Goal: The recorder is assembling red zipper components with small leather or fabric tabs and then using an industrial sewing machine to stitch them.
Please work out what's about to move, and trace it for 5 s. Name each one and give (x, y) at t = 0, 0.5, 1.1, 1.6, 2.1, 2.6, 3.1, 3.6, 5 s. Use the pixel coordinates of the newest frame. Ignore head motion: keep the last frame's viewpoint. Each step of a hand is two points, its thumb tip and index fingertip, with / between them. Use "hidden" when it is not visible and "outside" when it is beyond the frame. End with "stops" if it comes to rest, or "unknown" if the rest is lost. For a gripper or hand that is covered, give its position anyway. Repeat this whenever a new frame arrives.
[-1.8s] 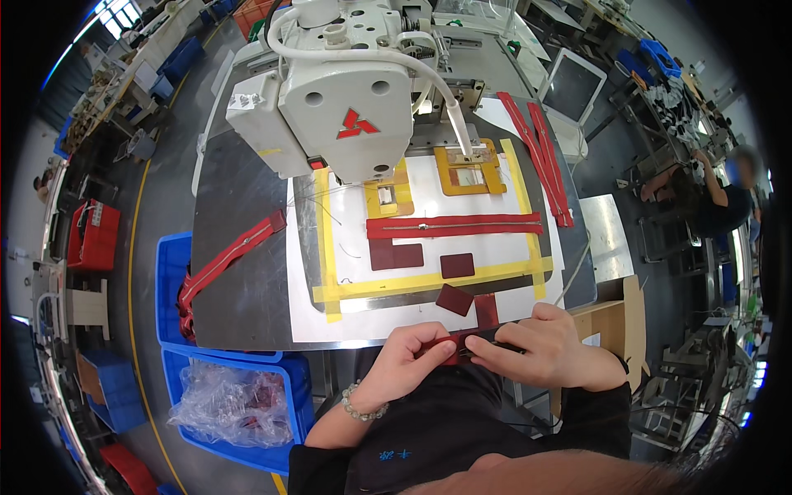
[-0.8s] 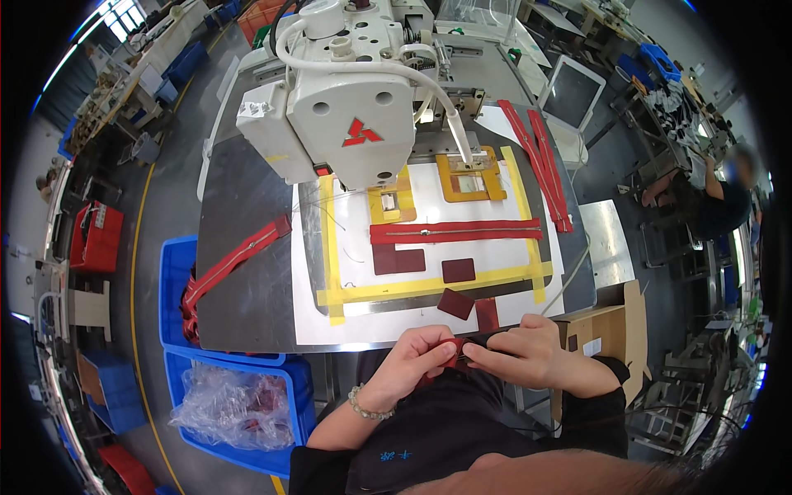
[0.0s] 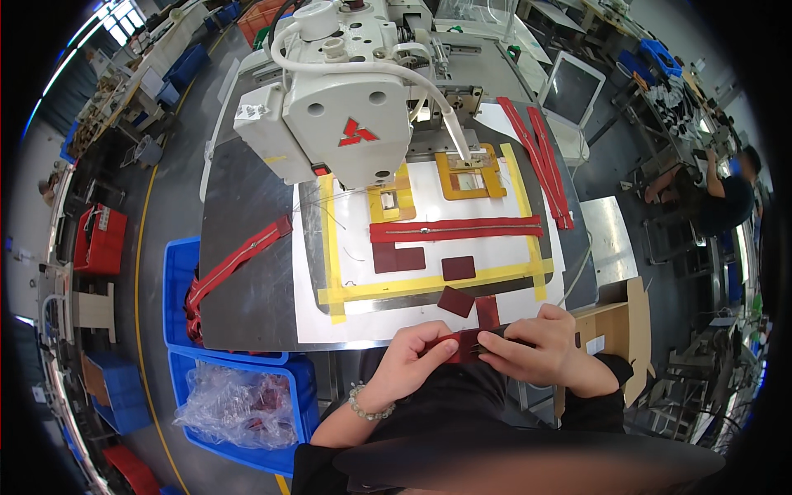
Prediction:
red zipper with metal teeth: (441, 346) (435, 338) (420, 327) (415, 331) (411, 333) (413, 334) (407, 334) (402, 333) (396, 344)
maroon leather tab with stitching: (464, 346) (463, 334) (449, 316) (440, 315) (436, 317) (437, 320) (433, 320) (428, 320) (421, 329)
black thread snips: (500, 334) (515, 329) (497, 333) (472, 339) (464, 339) stops
left hand: (456, 342)/(452, 356) (452, 333)/(452, 346) (442, 325)/(445, 328) (431, 324)/(430, 329) (429, 326)/(427, 329) (430, 328)/(428, 333) (425, 328)/(422, 334) (415, 327)/(417, 333) (414, 339)/(409, 336)
right hand: (488, 353)/(484, 339) (496, 338)/(497, 305) (485, 335)/(487, 311) (470, 343)/(472, 320) (464, 345)/(465, 321) (464, 347)/(465, 325) (459, 350)/(463, 329) (459, 346)/(465, 322) (459, 344)/(463, 321)

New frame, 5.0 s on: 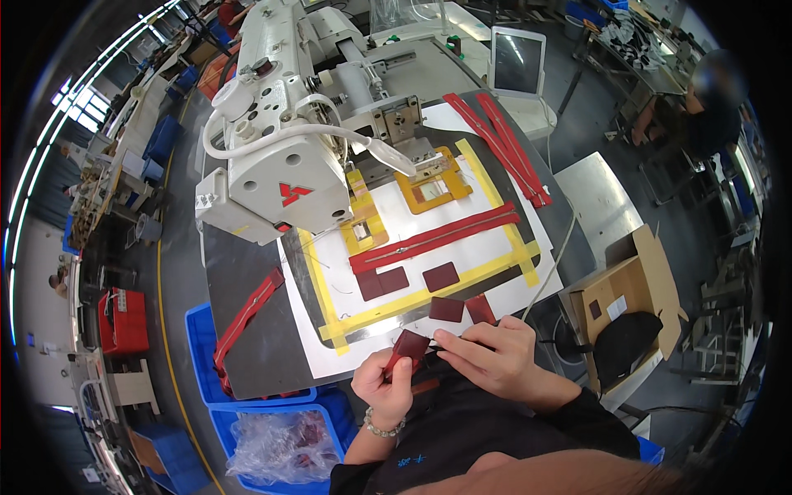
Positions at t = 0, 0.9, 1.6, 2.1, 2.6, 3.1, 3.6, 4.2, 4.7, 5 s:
red zipper with metal teeth: (391, 364) (395, 363) (398, 357) (391, 354) (421, 341) (426, 351) (434, 343) hidden hidden hidden
maroon leather tab with stitching: (412, 345) (418, 346) (419, 339) (411, 331) (414, 317) (418, 321) (421, 314) (421, 318) (424, 313) (417, 315)
black thread snips: (442, 348) (447, 352) (488, 326) (479, 251) (499, 254) stops
left hand: (407, 355)/(402, 354) (411, 356)/(409, 356) (407, 345)/(410, 358) (407, 343)/(406, 344) (418, 339)/(417, 329) (419, 331)/(395, 307) (407, 335)/(404, 333) (425, 346)/(425, 345) (422, 339)/(422, 340) (426, 329)/(409, 325)
right hand: (449, 352)/(442, 331) (461, 355)/(446, 335) (472, 323)/(473, 298) (474, 282)/(465, 251) (426, 323)/(399, 312) (430, 321)/(406, 311) (432, 314)/(412, 293) (426, 314)/(426, 318) (430, 310)/(431, 316) (424, 314)/(429, 325)

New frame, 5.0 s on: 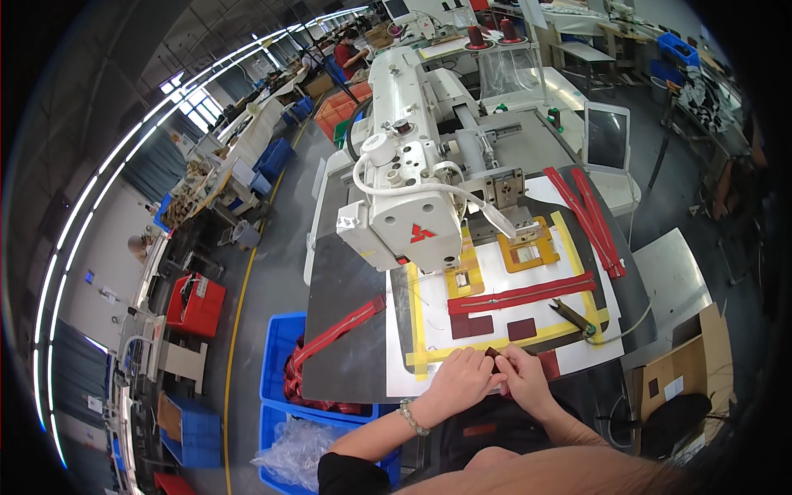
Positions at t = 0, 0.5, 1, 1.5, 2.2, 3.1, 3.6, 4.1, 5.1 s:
red zipper with metal teeth: hidden (487, 418) (494, 423) (533, 389) (522, 399) (511, 422) (507, 402) (511, 396) (544, 394)
maroon leather tab with stitching: (494, 358) (492, 370) (490, 382) (529, 346) (515, 367) (508, 364) (511, 361) (514, 361) (647, 343)
left hand: (498, 371)/(485, 365) (500, 398)/(475, 396) (493, 413)/(459, 419) (391, 375)/(376, 406) (497, 397)/(483, 357) (506, 383)/(503, 350) (494, 370)/(495, 354) (502, 375)/(504, 351) (524, 416)/(534, 417)
right hand: (500, 358)/(502, 369) (486, 379)/(485, 388) (498, 374)/(500, 383) (538, 338)/(539, 350) (527, 358)/(528, 369) (518, 369)/(512, 370) (507, 371)/(512, 373) (513, 371)/(517, 373) (644, 355)/(638, 353)

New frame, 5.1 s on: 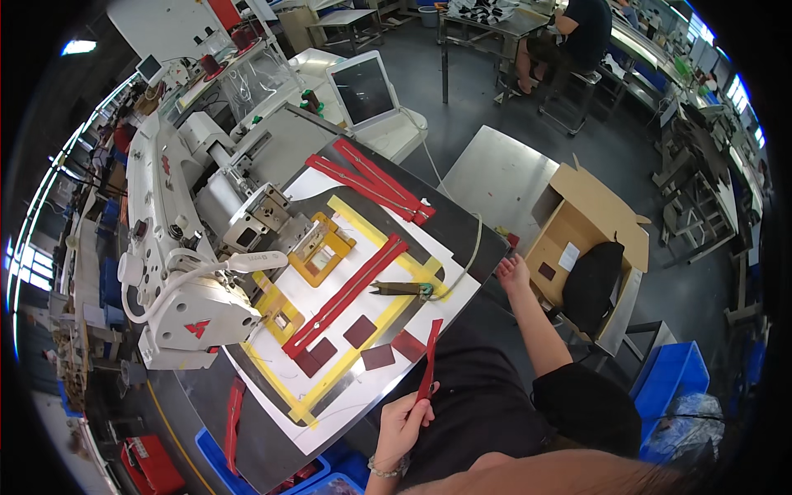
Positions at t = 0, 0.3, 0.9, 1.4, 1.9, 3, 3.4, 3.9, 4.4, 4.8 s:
red zipper with metal teeth: (428, 369) (410, 368) (340, 397) (340, 356) (352, 348) stops
maroon leather tab: (377, 356) (377, 356) (377, 356) (377, 356) (390, 388) (359, 386) (364, 381) (360, 379) (355, 380) (355, 386)
left hand: (424, 399)/(436, 391) (411, 390)/(426, 380) (325, 405)/(303, 393) (386, 381)/(360, 357) (400, 397)/(393, 389) (369, 392)/(360, 394) (365, 391)/(359, 387) (361, 384)/(354, 385) (358, 383)/(350, 389) (356, 387)/(353, 389)
right hand: (516, 251)/(510, 253) (506, 269)/(516, 258) (387, 380)/(369, 367) (373, 323)/(363, 312) (390, 367)/(384, 359) (374, 395)/(369, 383) (376, 385)/(373, 378) (372, 383)/(368, 374) (367, 383)/(362, 376) (368, 385)/(366, 383)

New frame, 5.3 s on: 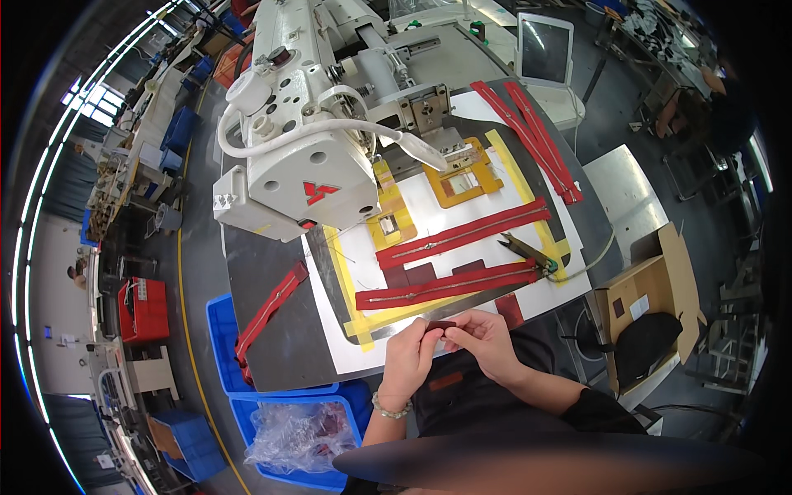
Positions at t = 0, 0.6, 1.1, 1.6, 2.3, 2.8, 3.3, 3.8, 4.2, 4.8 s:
maroon leather tab: (441, 327) (439, 324) (440, 325) (439, 327) (441, 332) (436, 343) (429, 322) (428, 328) (427, 327) (401, 279)
left hand: (438, 329)/(432, 334) (438, 326)/(431, 331) (436, 326)/(431, 332) (436, 328)/(434, 332) (441, 333)/(435, 339) (435, 343)/(426, 346) (432, 333)/(434, 334) (423, 325)/(424, 328) (424, 324)/(420, 329) (398, 292)/(395, 291)
right hand: (450, 332)/(445, 328) (447, 332)/(443, 326) (447, 331)/(444, 327) (446, 335)/(443, 330) (451, 338)/(447, 334) (446, 347)/(452, 345) (439, 331)/(448, 333) (437, 334)/(443, 335) (435, 332)/(443, 334) (405, 276)/(413, 278)

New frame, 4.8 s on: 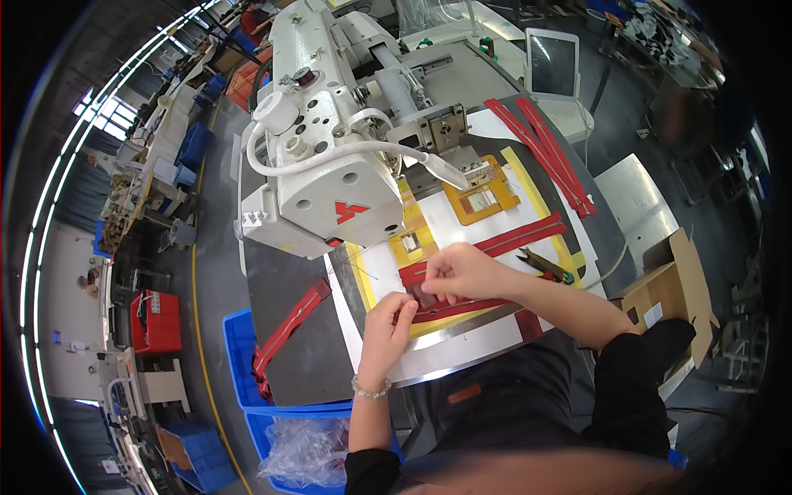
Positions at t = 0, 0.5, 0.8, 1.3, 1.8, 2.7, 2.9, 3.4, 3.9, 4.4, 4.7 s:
red zipper with metal teeth: (470, 307) (470, 307) (470, 307) (470, 307) (470, 307) (470, 305) (466, 304) (457, 306) (452, 304) (480, 319) (477, 316)
maroon leather tab: (424, 295) (409, 242) stops
left hand: (421, 307)/(418, 307) (422, 282)/(402, 252) (428, 280)/(409, 249) (422, 276)/(408, 251) (380, 286)/(378, 267) (400, 329)/(390, 321) (397, 323)/(390, 320) (391, 313)/(385, 317) (352, 310)/(352, 316) (399, 338)/(376, 300) (418, 332)/(421, 318)
right hand: (428, 291)/(435, 293) (411, 235)/(418, 241) (413, 235)/(422, 241) (424, 242)/(426, 238) (448, 252)/(427, 245) (438, 256)/(422, 246) (441, 252)/(435, 251) (444, 326)/(428, 305) (446, 307)/(446, 315) (458, 324)/(460, 334) (508, 318)/(474, 317)

